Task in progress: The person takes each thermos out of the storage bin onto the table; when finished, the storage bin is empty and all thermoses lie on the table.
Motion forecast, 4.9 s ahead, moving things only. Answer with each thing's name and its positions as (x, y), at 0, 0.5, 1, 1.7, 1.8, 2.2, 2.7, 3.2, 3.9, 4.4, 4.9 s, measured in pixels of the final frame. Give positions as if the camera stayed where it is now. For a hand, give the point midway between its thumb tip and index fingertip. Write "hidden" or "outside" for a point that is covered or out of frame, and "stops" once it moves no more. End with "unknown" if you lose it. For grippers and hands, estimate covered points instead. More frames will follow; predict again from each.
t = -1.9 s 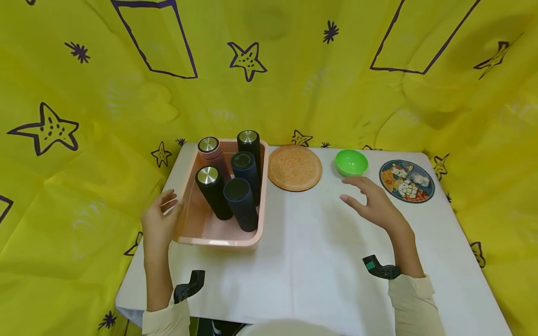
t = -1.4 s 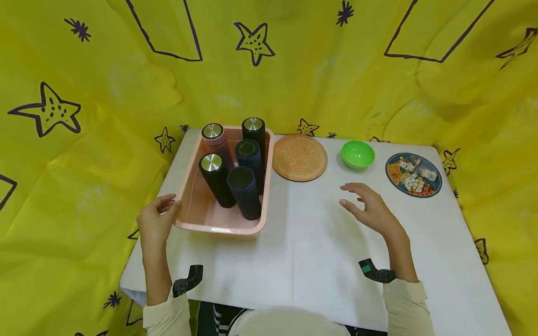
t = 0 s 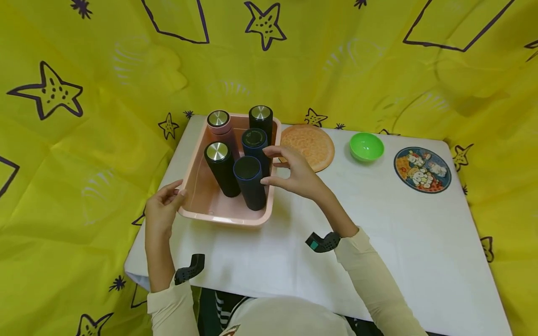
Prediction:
navy thermos with plain black top: (250, 183) (250, 183) (251, 183) (250, 183) (250, 182) (250, 183) (248, 184) (247, 179) (260, 170) (292, 156) (325, 150)
right hand: (267, 167) (251, 171) (249, 171) (249, 175) (248, 176) (249, 175) (247, 175) (246, 169) (261, 158) (296, 142) (335, 137)

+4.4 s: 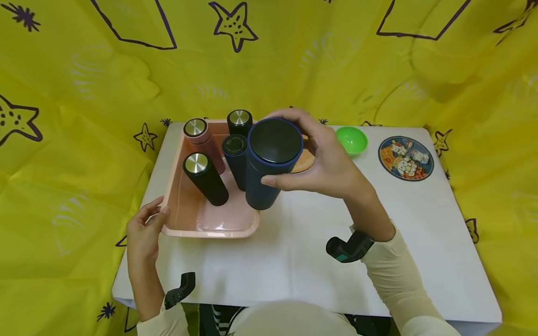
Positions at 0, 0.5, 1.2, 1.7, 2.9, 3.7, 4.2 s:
navy thermos with plain black top: (270, 164) (306, 153) (342, 156) (354, 158) stops
right hand: (271, 152) (312, 141) (352, 142) (363, 145) stops

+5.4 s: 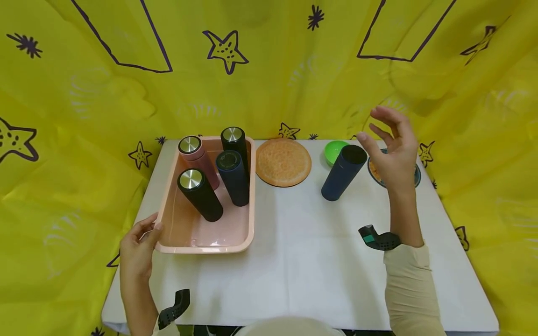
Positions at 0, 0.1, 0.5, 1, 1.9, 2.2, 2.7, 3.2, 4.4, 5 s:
navy thermos with printed black top: (234, 178) (234, 178) (234, 178) (234, 178) (234, 178) (234, 178) (234, 178) (233, 178) (228, 172) (238, 143)
right hand: (373, 121) (363, 122) (315, 134) (267, 147) (232, 160) (229, 163) (227, 167) (228, 168) (224, 160) (239, 123)

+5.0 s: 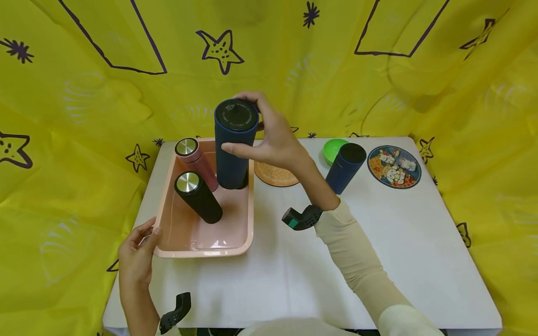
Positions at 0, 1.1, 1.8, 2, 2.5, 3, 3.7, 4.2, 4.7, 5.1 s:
navy thermos with printed black top: (235, 145) (301, 157) (338, 191) (353, 194) (380, 180) (375, 177) (371, 176) stops
right hand: (234, 125) (306, 140) (352, 179) (365, 182) (395, 169) (387, 165) stops

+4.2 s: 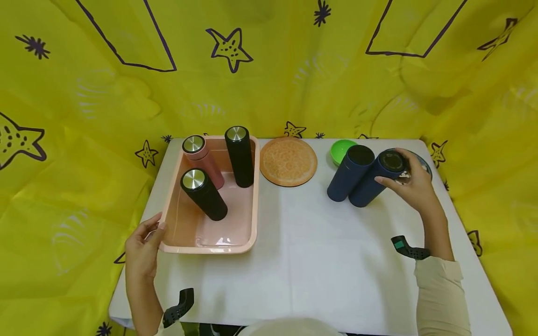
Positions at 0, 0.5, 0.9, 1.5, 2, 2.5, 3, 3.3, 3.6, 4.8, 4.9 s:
right hand: (390, 164) (390, 166) (393, 164) (408, 156) (406, 143) (374, 127) (326, 133) (302, 139) (278, 144) (243, 133) (241, 134)

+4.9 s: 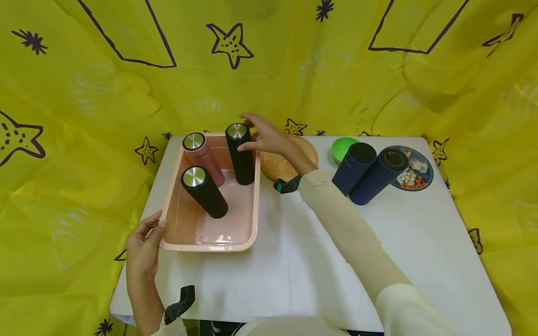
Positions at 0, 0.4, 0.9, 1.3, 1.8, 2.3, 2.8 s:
black thermos with silver top: (241, 154) (241, 153) (240, 153) (241, 153) (240, 154) (235, 142) (235, 116)
right hand: (241, 132) (236, 135) (237, 138) (237, 138) (237, 140) (232, 125) (232, 94)

